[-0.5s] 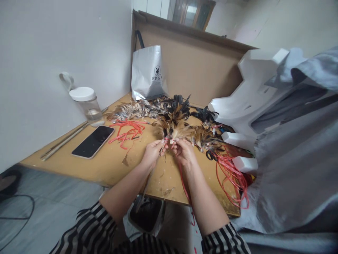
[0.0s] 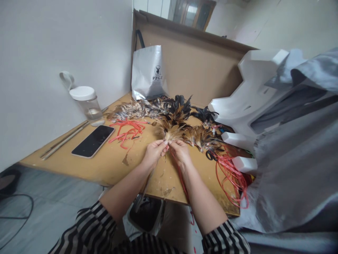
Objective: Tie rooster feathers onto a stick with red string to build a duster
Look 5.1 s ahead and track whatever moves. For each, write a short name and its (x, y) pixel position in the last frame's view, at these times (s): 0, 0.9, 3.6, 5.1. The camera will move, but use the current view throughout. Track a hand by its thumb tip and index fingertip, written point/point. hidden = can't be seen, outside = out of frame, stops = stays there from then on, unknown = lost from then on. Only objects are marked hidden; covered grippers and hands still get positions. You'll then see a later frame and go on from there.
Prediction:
feather duster on a stick: (170, 129) (164, 126) (149, 132) (162, 142)
red binding string: (184, 187) (175, 183) (164, 195) (167, 213)
left hand: (169, 141)/(169, 146) (163, 142)/(161, 147) (142, 152)/(139, 150) (152, 168)/(152, 161)
right hand: (168, 141)/(171, 144) (162, 151)/(160, 151) (199, 249)/(195, 241) (155, 172)/(152, 172)

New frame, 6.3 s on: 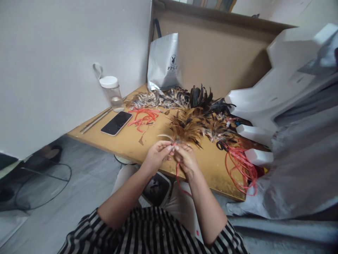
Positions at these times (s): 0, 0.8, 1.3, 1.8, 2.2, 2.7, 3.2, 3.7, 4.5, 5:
feather duster on a stick: (184, 127) (177, 111) (175, 112) (174, 112) (174, 111) (178, 112) (179, 111) (182, 111) (180, 108) (191, 112)
red binding string: (178, 176) (197, 163) (186, 156) (185, 160) (182, 158) (180, 159) (180, 158) (182, 157) (183, 160) (184, 166)
brown feather tuft: hidden (214, 128) (211, 128) (194, 118) (174, 116) (177, 118) (177, 117) hidden hidden hidden
left hand: (173, 148)/(172, 145) (175, 129)/(175, 128) (171, 130)/(172, 128) (172, 129)/(172, 128) (173, 127)/(171, 130) (175, 127)/(174, 130) (172, 125)/(174, 131) (177, 130)/(177, 131) (173, 127)/(173, 128) (174, 129)/(175, 126)
right hand: (174, 147)/(173, 149) (184, 137)/(184, 143) (213, 135)/(213, 138) (196, 124)/(200, 127) (170, 127)/(175, 128) (174, 127)/(177, 131) (176, 125)/(178, 129) (175, 125)/(177, 127) (175, 129)/(173, 132) (176, 131)/(174, 135)

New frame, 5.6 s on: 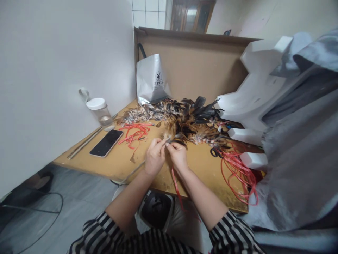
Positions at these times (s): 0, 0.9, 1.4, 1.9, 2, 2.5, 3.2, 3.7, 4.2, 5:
feather duster on a stick: (178, 127) (178, 130) (179, 129) (173, 128) (171, 126) (176, 127) (175, 122) (173, 124) (171, 122) (166, 121)
red binding string: (175, 183) (175, 179) (175, 178) (175, 180) (175, 180) (177, 184) (176, 179) (175, 178) (177, 181) (182, 171)
left hand: (164, 146)/(168, 140) (168, 148)/(172, 142) (168, 146)/(170, 144) (168, 143)/(167, 148) (167, 144)/(166, 147) (166, 145)/(170, 144) (171, 144)/(174, 143) (169, 145)/(169, 141) (168, 141)/(169, 146) (163, 136)/(164, 135)
right hand: (166, 143)/(167, 149) (171, 140)/(174, 148) (170, 141)/(174, 148) unknown

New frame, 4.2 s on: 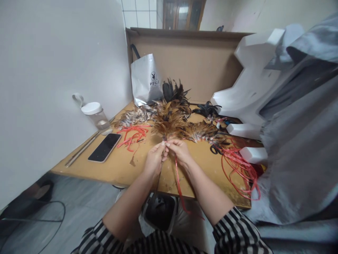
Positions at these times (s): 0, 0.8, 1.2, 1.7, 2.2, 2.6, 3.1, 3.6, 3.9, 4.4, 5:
feather duster on a stick: (168, 123) (164, 121) (164, 121) (165, 122) (170, 123) (169, 124) (172, 124) (171, 124) (171, 124) (173, 122) (175, 122)
red binding string: (178, 181) (183, 170) (186, 165) (185, 166) (186, 180) (181, 177) (182, 173) (184, 175) (184, 175) (183, 175) (187, 177)
brown feather tuft: (198, 133) (196, 131) (196, 134) (188, 126) (168, 128) (167, 128) (170, 130) (168, 130) (168, 130) hidden hidden
left hand: (166, 142)/(168, 147) (162, 136)/(163, 135) (162, 137)/(162, 136) (165, 136)/(164, 136) (168, 138)/(169, 140) (167, 138)/(167, 140) (168, 139)/(169, 139) (168, 139)/(168, 139) (169, 140)/(168, 140) (170, 139)/(170, 140) (165, 143)/(166, 139)
right hand: (166, 144)/(167, 146) (194, 137)/(194, 137) (194, 140)/(195, 141) (187, 131)/(191, 134) (168, 138)/(170, 140) (166, 137)/(166, 141) (170, 136)/(170, 138) (168, 137)/(170, 140) (168, 138)/(170, 140) (168, 136)/(170, 141) (166, 145)/(164, 148)

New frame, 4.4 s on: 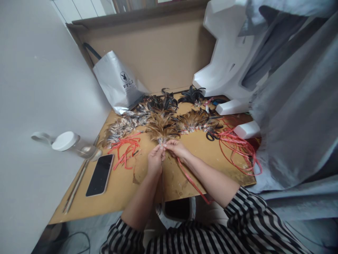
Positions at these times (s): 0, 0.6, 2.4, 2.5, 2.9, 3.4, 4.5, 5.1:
feather duster on a stick: (162, 127) (165, 129) (124, 145) (141, 146) (161, 151) (166, 154) (166, 156) (178, 150)
red binding string: (189, 179) (194, 184) (215, 212) (207, 210) (169, 180) (168, 190) (171, 183) (181, 187)
left hand: (165, 147)/(165, 146) (161, 155)/(161, 149) (127, 184)/(124, 181) (141, 185)/(138, 182) (163, 186)/(162, 185) (166, 187)/(166, 187) (168, 186)/(168, 187) (170, 190)/(169, 178)
right hand: (163, 144)/(166, 147) (163, 160)/(162, 161) unknown

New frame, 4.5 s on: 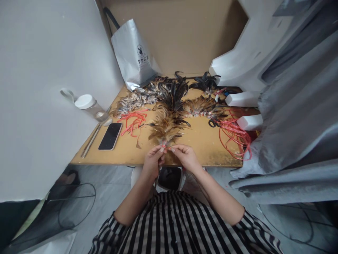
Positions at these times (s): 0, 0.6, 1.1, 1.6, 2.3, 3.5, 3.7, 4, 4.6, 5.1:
feather duster on a stick: (168, 126) (180, 122) (179, 121) (176, 122) (173, 123) (154, 113) stops
red binding string: (168, 148) (176, 151) (178, 162) (181, 169) (179, 166) (180, 149) (178, 147) stops
brown feather tuft: hidden hidden hidden hidden hidden (193, 109) (193, 109) (190, 107) (188, 105) (191, 104)
left hand: (165, 148)/(165, 151) (167, 152)/(168, 143) (170, 151)/(170, 146) (170, 148)/(168, 142) (170, 149)/(173, 144) (157, 131)/(156, 130) stops
right hand: (171, 149)/(169, 150) (167, 148)/(166, 148) (171, 149)/(170, 151) (170, 145)/(170, 148) (172, 147)/(171, 150) (195, 122)/(194, 124) (192, 116)/(191, 116) (190, 115)/(190, 114) (191, 111)/(190, 113) (195, 110)/(197, 109)

